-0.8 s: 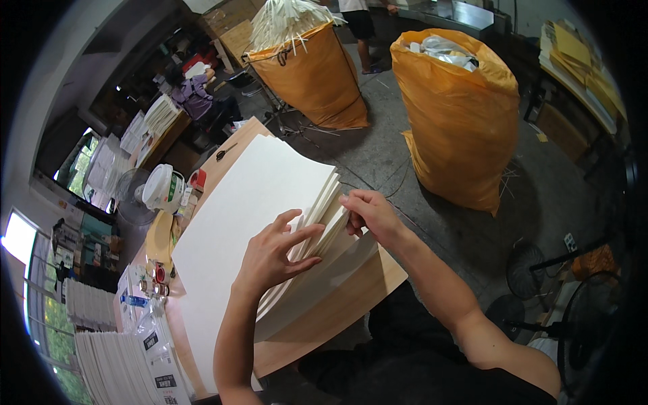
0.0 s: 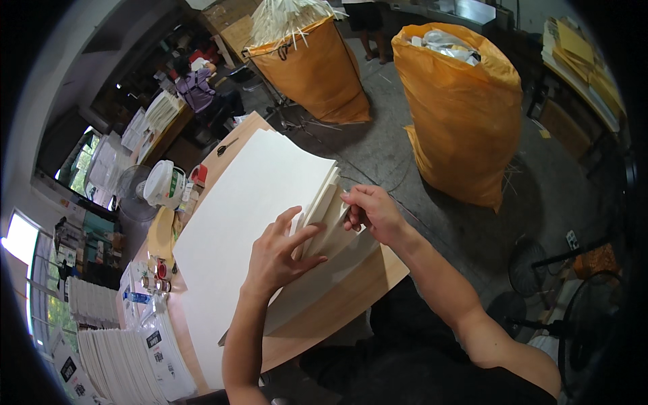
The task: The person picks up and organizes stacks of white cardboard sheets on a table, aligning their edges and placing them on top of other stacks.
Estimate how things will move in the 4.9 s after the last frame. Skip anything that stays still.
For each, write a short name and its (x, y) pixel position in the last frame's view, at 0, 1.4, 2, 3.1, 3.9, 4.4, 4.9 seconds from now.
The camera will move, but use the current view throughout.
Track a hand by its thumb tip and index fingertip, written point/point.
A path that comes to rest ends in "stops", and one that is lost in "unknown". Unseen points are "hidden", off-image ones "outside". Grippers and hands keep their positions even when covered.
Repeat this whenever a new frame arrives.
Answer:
bundle of white cardboard sheets: (248, 215) (247, 214) (246, 214) (249, 220) (257, 267) (242, 287) (189, 372)
left hand: (319, 259)/(318, 229) (305, 242)/(321, 225) (318, 255)/(321, 229) (307, 267)/(299, 238) (253, 374)/(240, 351) (252, 361)/(241, 345) outside
right hand: (343, 192)/(352, 207) (343, 193)/(351, 211) (364, 212)/(375, 218) (324, 277)/(333, 257) (346, 273)/(338, 249) (325, 296)/(308, 253) (229, 360)/(228, 351)

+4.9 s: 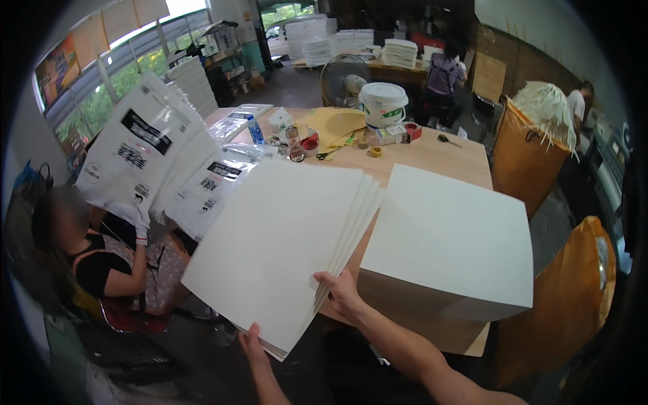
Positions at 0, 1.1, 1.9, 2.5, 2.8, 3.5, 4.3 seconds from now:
bundle of white cardboard sheets: (278, 243) (342, 240) stops
left hand: (255, 327)/(246, 315) (294, 252)/(291, 240) (496, 297)/(503, 279) (491, 277)/(502, 268) (493, 300)/(504, 277) (494, 292)/(508, 276) (490, 297)/(510, 280)
right hand: (317, 274)/(319, 265) (525, 326)/(519, 328) (537, 272)/(532, 285) (537, 269)/(531, 283) (542, 270)/(537, 286) (542, 269)/(536, 284) (504, 303)/(510, 297)

